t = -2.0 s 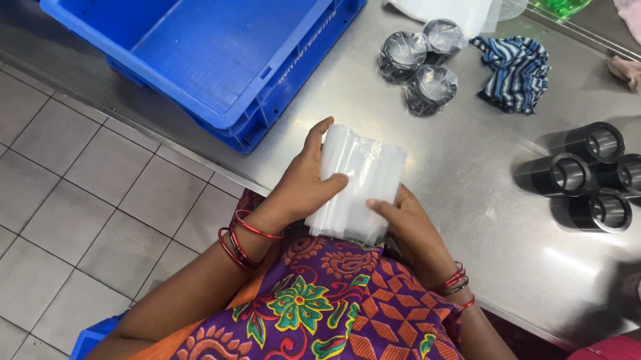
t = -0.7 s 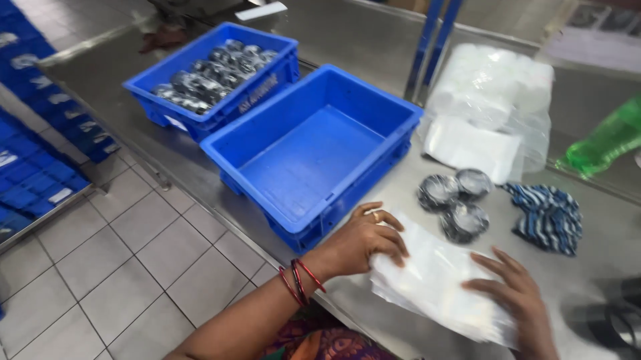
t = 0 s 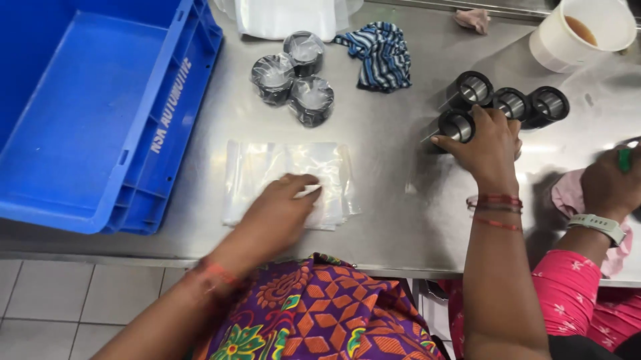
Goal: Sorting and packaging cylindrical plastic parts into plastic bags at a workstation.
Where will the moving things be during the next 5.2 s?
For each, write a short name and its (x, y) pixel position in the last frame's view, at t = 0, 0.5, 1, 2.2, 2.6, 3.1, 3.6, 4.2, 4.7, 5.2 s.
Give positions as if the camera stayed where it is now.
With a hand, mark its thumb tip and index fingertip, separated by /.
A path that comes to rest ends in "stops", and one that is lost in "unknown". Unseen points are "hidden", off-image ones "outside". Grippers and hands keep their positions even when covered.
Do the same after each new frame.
black cylindrical part: (451, 128) (415, 184) (376, 171) (379, 184) (403, 110) stops
black cylindrical part: (470, 147) (470, 147) (470, 147) (470, 147) (477, 145) (422, 180) (365, 180) (387, 187) (373, 186) (398, 143)
clear plastic bag: hidden (352, 167) (371, 175) (380, 184) (403, 108) stops
clear plastic bag: hidden hidden hidden hidden hidden (331, 187) (357, 187) (379, 203) (367, 188) (394, 141)
left hand: (306, 212)/(319, 192) (362, 176)/(360, 175) (372, 172)/(368, 168) (365, 201)/(360, 178) (364, 197)/(362, 191) (350, 184)/(346, 182) (363, 172)/(362, 171) (378, 193)/(385, 164) (364, 195)/(368, 174) (355, 209)/(360, 205)
right hand: (437, 144)/(475, 109) (400, 206)/(421, 161) (418, 173)/(418, 160) unknown

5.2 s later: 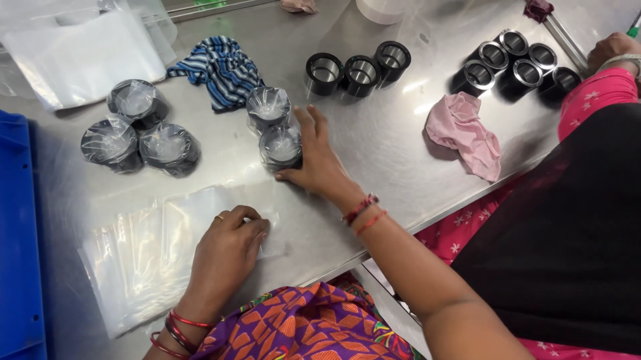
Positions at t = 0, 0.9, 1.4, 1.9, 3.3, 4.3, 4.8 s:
black cylindrical part: (281, 148) (235, 128) stops
black cylindrical part: (324, 73) (318, 104) (325, 175) (325, 171) (216, 231) (255, 218) (290, 139)
clear plastic bag: (281, 146) (235, 126) stops
clear plastic bag: hidden (234, 215) (255, 229) (259, 224) (227, 235) (250, 221) (286, 138)
left hand: (262, 234)/(267, 227) (262, 229)/(259, 221) (272, 222)/(266, 215) (273, 219)/(269, 215) (258, 209)/(253, 206) (262, 224)/(251, 201) (273, 228)/(274, 221)
right hand: (278, 178)/(293, 117) (313, 134)/(316, 87) (309, 200)/(325, 149) (306, 193)/(334, 140) (295, 213)/(284, 178) (263, 225)/(269, 202) (318, 153)/(315, 122)

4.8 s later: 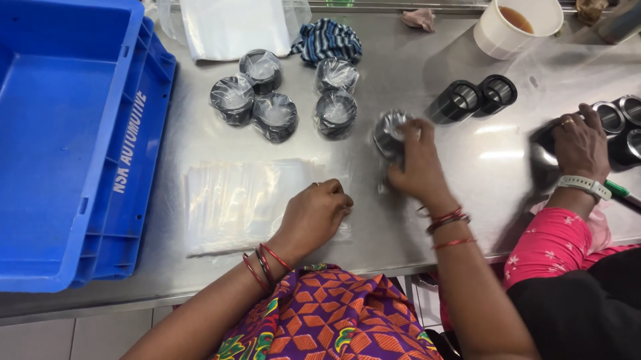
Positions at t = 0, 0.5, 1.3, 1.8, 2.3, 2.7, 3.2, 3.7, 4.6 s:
black cylindrical part: (393, 135) (381, 117) stops
black cylindrical part: (459, 101) (437, 127) (331, 181) (332, 188) (370, 184) (374, 144) (372, 126) stops
black cylindrical part: (496, 94) (496, 94) (496, 94) (496, 94) (496, 94) (496, 94) (485, 99) (413, 156) (349, 193)
clear plastic bag: (393, 133) (381, 116) stops
clear plastic bag: hidden (323, 205) (338, 198) (345, 201) (369, 184) (374, 143) (372, 124) stops
clear plastic bag: hidden hidden hidden hidden hidden hidden (317, 196) (327, 191) (352, 210)
left hand: (347, 212)/(350, 206) (345, 215)/(342, 209) (350, 181)/(343, 176) (329, 200)/(329, 175) (331, 213)/(328, 194) (327, 219)/(330, 218) (324, 208)/(323, 207) (331, 198)/(328, 193) (342, 199)/(340, 180)
right hand: (402, 158)/(411, 128) (417, 143)/(451, 117) (354, 220)/(350, 178) (337, 200)/(345, 182) (371, 191)/(375, 177) (365, 167)/(401, 101) (457, 107)/(530, 95) (403, 173)/(437, 125) (342, 198)/(350, 179)

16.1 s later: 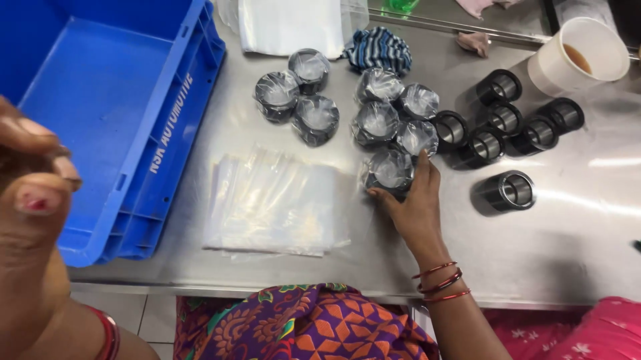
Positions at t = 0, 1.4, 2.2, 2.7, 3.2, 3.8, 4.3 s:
black cylindrical part: (389, 170) (382, 148) stops
black cylindrical part: (447, 131) (397, 220) (387, 214) (389, 221) (438, 144) stops
black cylindrical part: (505, 192) (505, 192) (505, 192) (505, 192) (505, 186) (372, 202) (405, 212)
clear plastic bag: (389, 169) (383, 146) stops
clear plastic bag: hidden (363, 204) (381, 225) (390, 220) (438, 142) stops
clear plastic bag: hidden hidden hidden hidden (347, 209) (372, 207) (395, 227)
left hand: (51, 179)/(36, 152) (361, 213)/(356, 207) (373, 224)/(371, 204) (383, 231)/(385, 195) (358, 209)/(356, 208) (375, 207)/(374, 204) (378, 216)/(378, 202)
right hand: (370, 193)/(425, 148) (405, 238)/(398, 206) (373, 211)/(385, 201) (393, 227)/(402, 215) (476, 193)/(525, 173) (415, 216)/(416, 197) (374, 218)/(387, 198)

